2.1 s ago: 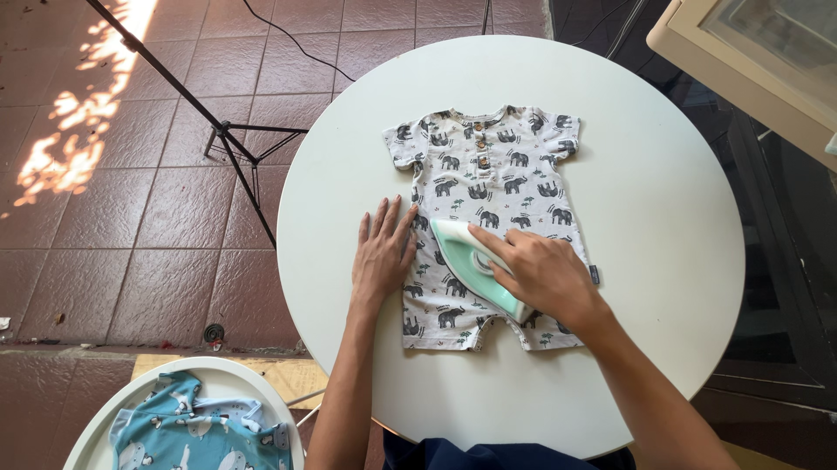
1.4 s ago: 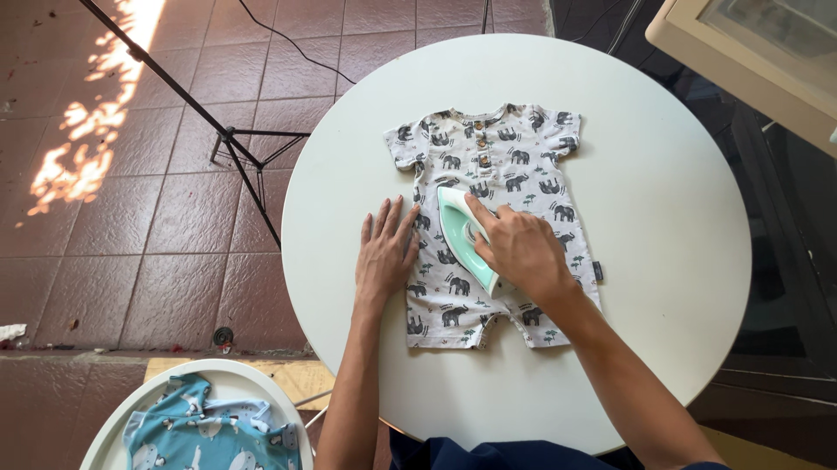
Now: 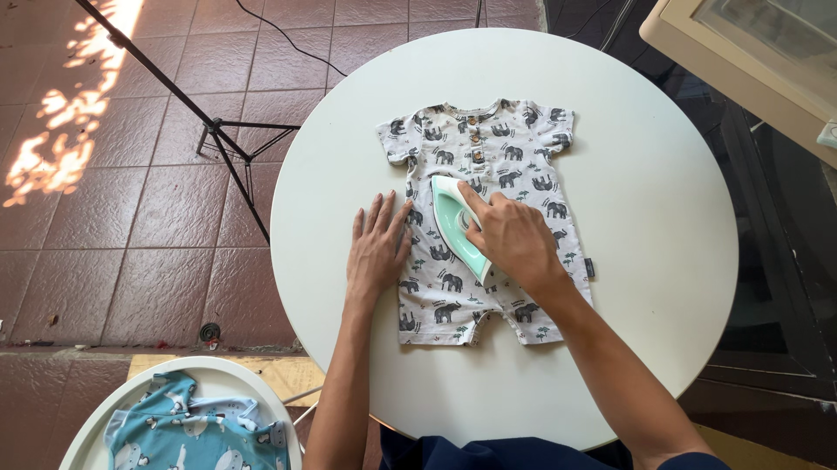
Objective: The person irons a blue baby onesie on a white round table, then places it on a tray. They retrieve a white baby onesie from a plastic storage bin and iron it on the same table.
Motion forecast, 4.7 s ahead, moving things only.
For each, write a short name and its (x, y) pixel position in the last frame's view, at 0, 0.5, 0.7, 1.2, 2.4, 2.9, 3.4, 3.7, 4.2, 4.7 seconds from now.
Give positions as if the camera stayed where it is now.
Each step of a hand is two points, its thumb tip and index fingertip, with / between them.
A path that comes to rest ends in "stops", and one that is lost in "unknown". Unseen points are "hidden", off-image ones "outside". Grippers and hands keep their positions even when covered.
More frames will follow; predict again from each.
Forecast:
mint green and white iron: (466, 228) (493, 266) (503, 276) (474, 242) (500, 272) (470, 228) (472, 245) (496, 275) (495, 269) (473, 237)
right hand: (469, 232)/(465, 182) (505, 272)/(488, 223) (518, 285)/(498, 235) (482, 243)/(474, 198) (509, 279)/(497, 233) (475, 225)/(473, 184) (478, 247)/(470, 202) (512, 280)/(488, 231) (503, 270)/(490, 226) (480, 235)/(475, 193)

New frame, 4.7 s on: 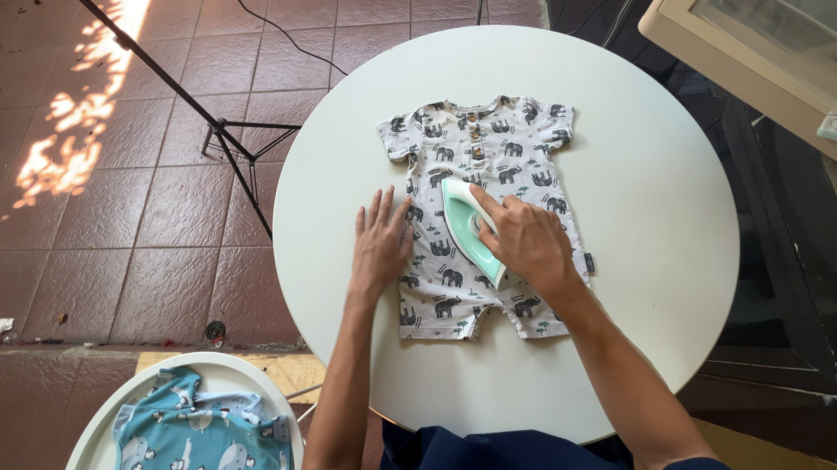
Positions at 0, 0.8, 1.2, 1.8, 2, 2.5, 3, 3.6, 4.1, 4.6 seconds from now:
mint green and white iron: (473, 230) (525, 265) (523, 245) (522, 215) (529, 231) (540, 272) (530, 218) (539, 235) (545, 269) (532, 216)
left hand: (411, 228)/(408, 198) (431, 231)/(424, 198) (433, 232)/(424, 200) (464, 237)/(463, 208) (481, 244)/(477, 212) stops
right hand: (481, 228)/(476, 186) (539, 272)/(530, 223) (537, 250)/(536, 203) (535, 214)/(539, 171) (539, 233)/(543, 188) (554, 281)/(552, 233) (541, 214)/(547, 173) (549, 236)/(554, 193) (558, 279)/(559, 229) (545, 215)/(550, 171)

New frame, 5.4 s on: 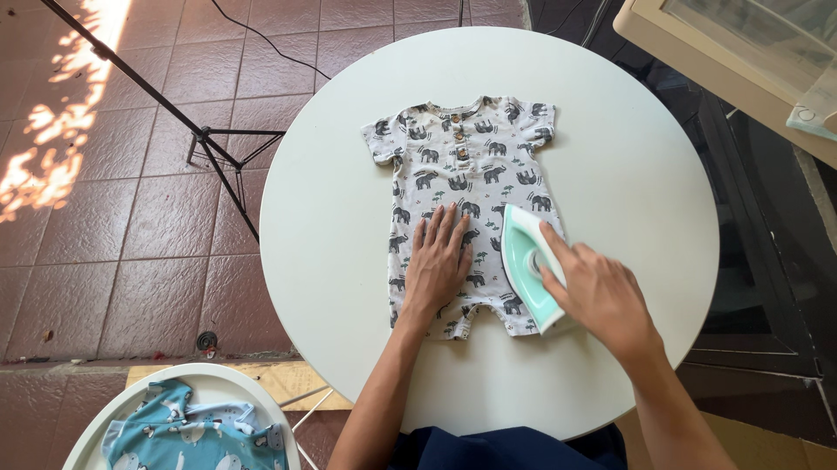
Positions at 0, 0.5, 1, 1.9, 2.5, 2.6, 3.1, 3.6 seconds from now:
mint green and white iron: (535, 264) (532, 265) (520, 217) (534, 268) (528, 226) (526, 221) (526, 243) (518, 259)
left hand: (467, 248)/(462, 216) (494, 268)/(484, 234) (499, 288)/(491, 244) (500, 288)/(487, 241) (481, 260)/(474, 226) (481, 260)/(473, 226) (474, 250)/(462, 216) (448, 242)/(438, 212)
right hand: (545, 271)/(548, 223) (545, 273)/(546, 224) (533, 215)/(537, 171) (548, 277)/(547, 228) (538, 225)/(539, 183) (536, 220)/(539, 177) (537, 247)/(523, 200) (536, 263)/(514, 216)

